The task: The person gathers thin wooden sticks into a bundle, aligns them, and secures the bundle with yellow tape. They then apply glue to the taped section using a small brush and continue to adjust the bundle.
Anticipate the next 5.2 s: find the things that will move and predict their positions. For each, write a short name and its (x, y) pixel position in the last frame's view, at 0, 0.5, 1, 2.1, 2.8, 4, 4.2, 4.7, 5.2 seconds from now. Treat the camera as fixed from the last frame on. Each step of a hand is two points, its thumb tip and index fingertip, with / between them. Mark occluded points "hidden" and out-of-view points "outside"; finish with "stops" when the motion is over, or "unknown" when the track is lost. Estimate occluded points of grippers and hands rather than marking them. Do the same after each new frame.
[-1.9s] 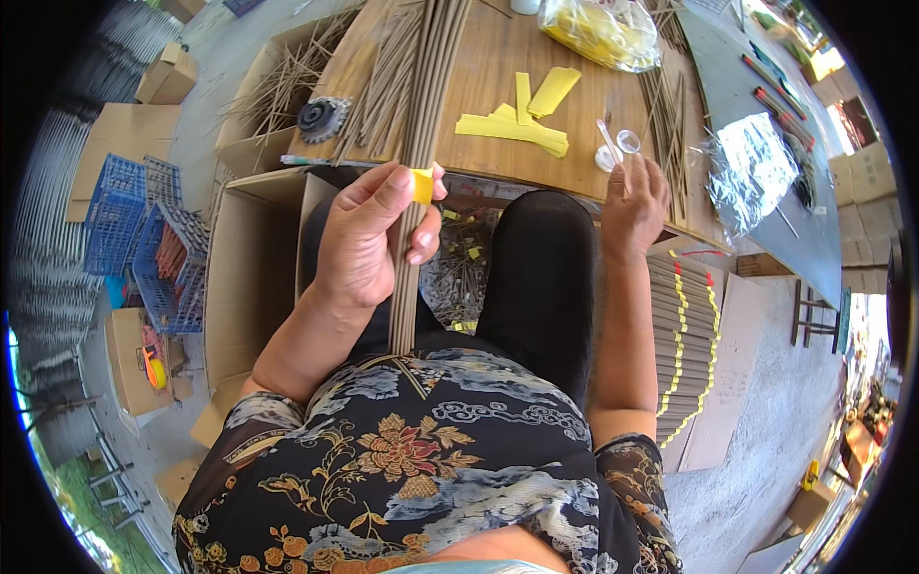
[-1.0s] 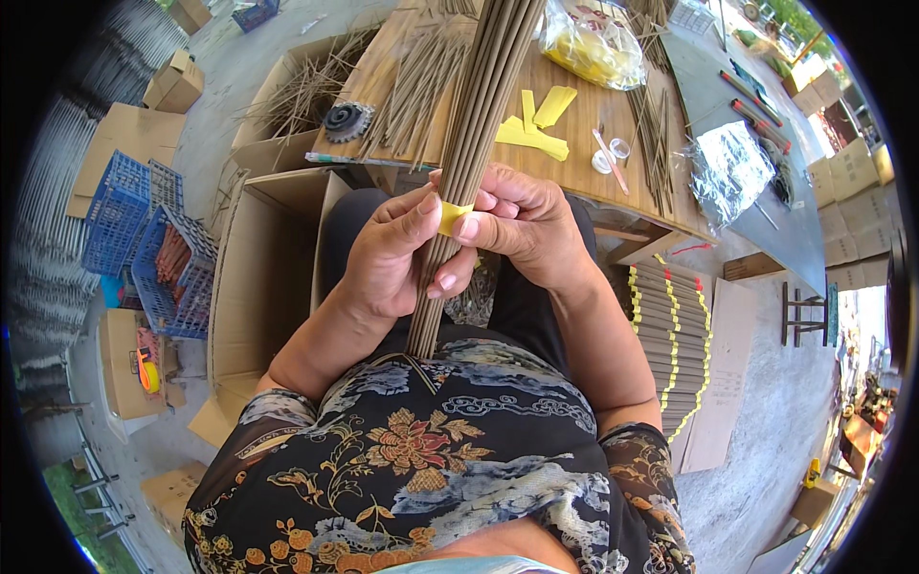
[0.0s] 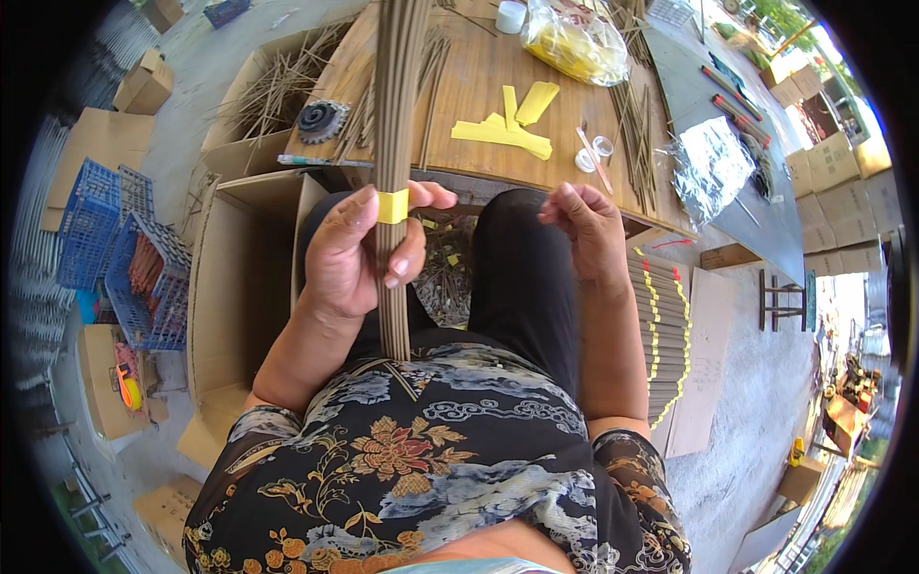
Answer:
bundle of thin wooden sticks: (392, 161) (414, 142) (399, 130) (384, 250) (402, 236) (401, 209) (403, 222) (404, 218) (404, 236)
left hand: (361, 188)/(426, 192) (388, 166)/(434, 182) (383, 168)/(421, 164) (321, 107)/(352, 60) (335, 50)/(349, 51) (352, 84)/(345, 51) (358, 81)/(365, 42) (353, 80)/(359, 59) (359, 68)/(374, 49)
right hand: (563, 191)/(550, 198) (583, 188)/(575, 204) (572, 201)/(565, 204) (362, 271)/(383, 263) (359, 232)/(378, 237) (380, 207)/(394, 188) (375, 215)/(390, 196) (374, 220)/(392, 194) (358, 229)/(366, 216)

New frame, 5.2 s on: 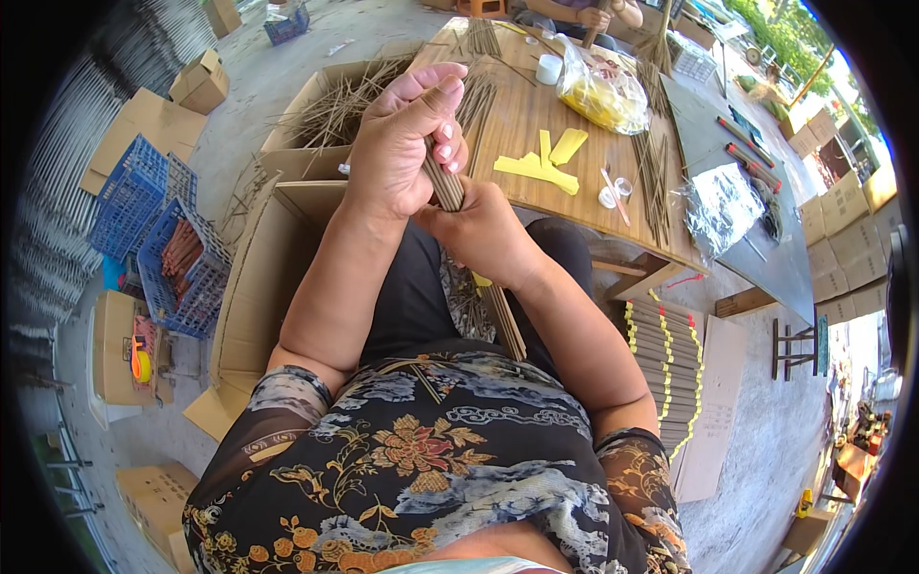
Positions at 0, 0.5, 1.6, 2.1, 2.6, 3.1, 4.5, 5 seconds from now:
bundle of thin wooden sticks: (461, 218) (460, 202) (462, 197) (464, 179) (490, 155) (415, 216) (406, 221) (397, 216)
left hand: (452, 84)/(457, 76) (447, 80)/(448, 83) (472, 99)/(467, 86) (510, 156)/(487, 138) (540, 137)/(526, 130) (494, 193)/(486, 179) (486, 205)/(476, 193) (474, 213)/(474, 193)
right hand: (422, 213)/(427, 207) (436, 205)/(446, 197) (437, 195)/(441, 175) (447, 194)/(450, 176) (442, 200)/(443, 148) (487, 179)/(509, 146) (529, 222)/(536, 202) (534, 221)/(541, 203)

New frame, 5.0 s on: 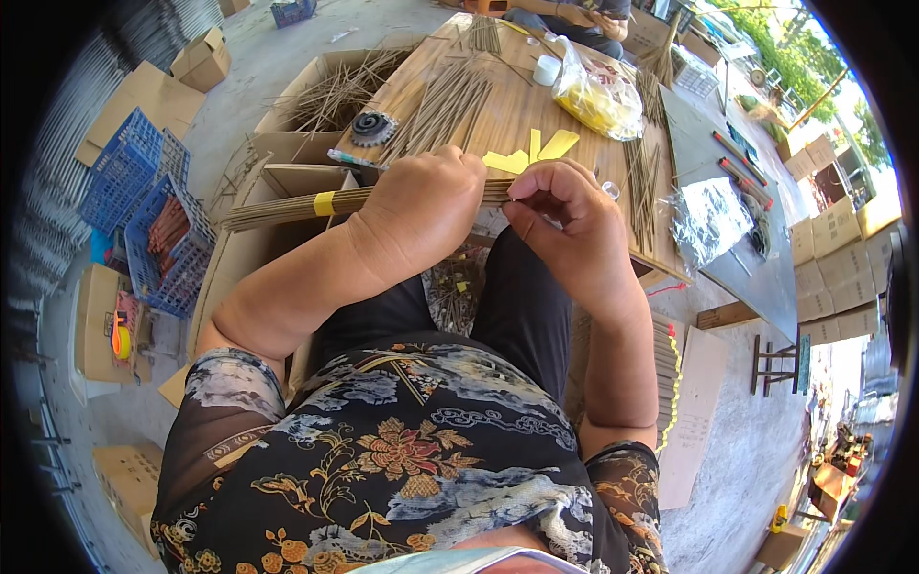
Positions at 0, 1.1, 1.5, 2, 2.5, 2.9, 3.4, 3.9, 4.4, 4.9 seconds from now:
bundle of thin wooden sticks: (378, 199) (379, 208) (415, 244) (380, 318) (382, 319) (384, 319) (382, 304) (404, 272) (388, 249) (384, 249)
yellow paper strip: hidden hidden hidden hidden hidden hidden hidden hidden (513, 164) (514, 189)
yellow paper strip: (506, 163) (506, 163) (506, 163) (506, 163) (506, 163) (506, 163) (506, 163) (506, 163) (505, 163) (504, 193)
left hand: (455, 203)/(456, 182) (459, 205)/(448, 193) (484, 236)/(478, 238) (469, 314)/(452, 309) (446, 251)/(466, 283) (451, 245)/(461, 292) (442, 224)/(454, 272) (443, 218)/(446, 261) (431, 195)/(435, 231) (432, 200)/(432, 233)
right hand: (513, 212)/(521, 194) (490, 204)/(506, 187) (461, 202)/(480, 195) (451, 242)/(444, 227) (457, 242)/(450, 222) (453, 234)/(449, 215) (451, 240)/(444, 231) (449, 227)/(443, 212) (484, 185)/(506, 163) (498, 203)/(497, 194)

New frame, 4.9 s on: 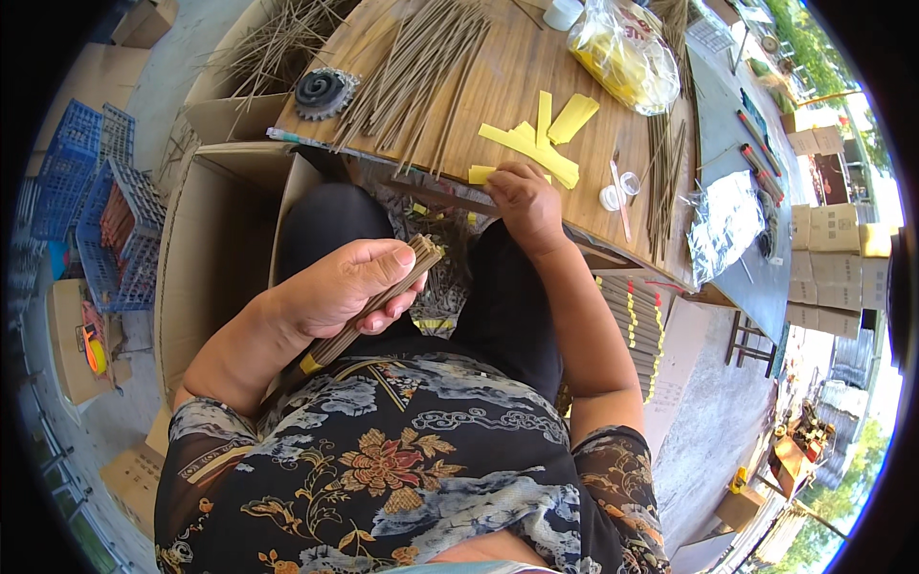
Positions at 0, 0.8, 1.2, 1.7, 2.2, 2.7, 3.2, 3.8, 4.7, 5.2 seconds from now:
bundle of thin wooden sticks: (352, 327) (355, 325) (345, 339) (344, 379) (345, 397) (347, 398) (347, 400) (348, 386) (367, 412) (389, 402)
yellow paper strip: (514, 175) (509, 176) (518, 219) (443, 318) (445, 340) (457, 351) (462, 355) (424, 301) (444, 348) (441, 339)
left hand: (411, 248)/(413, 288) (414, 247)/(416, 288) (409, 251)/(413, 291) (411, 295)/(430, 317) (393, 294)/(423, 326) (398, 298)/(428, 332) (404, 303)/(425, 337) (396, 302)/(427, 322) (431, 356)/(459, 299) (444, 359)/(441, 286)
right hand: (492, 192)/(492, 180) (498, 179)/(498, 173) (515, 193)/(503, 199) (425, 306)/(435, 313) (418, 321)/(444, 323) (420, 321)/(450, 328) (422, 322)/(445, 326) (423, 307)/(463, 302) (445, 375)/(427, 359) (455, 386)/(441, 362)

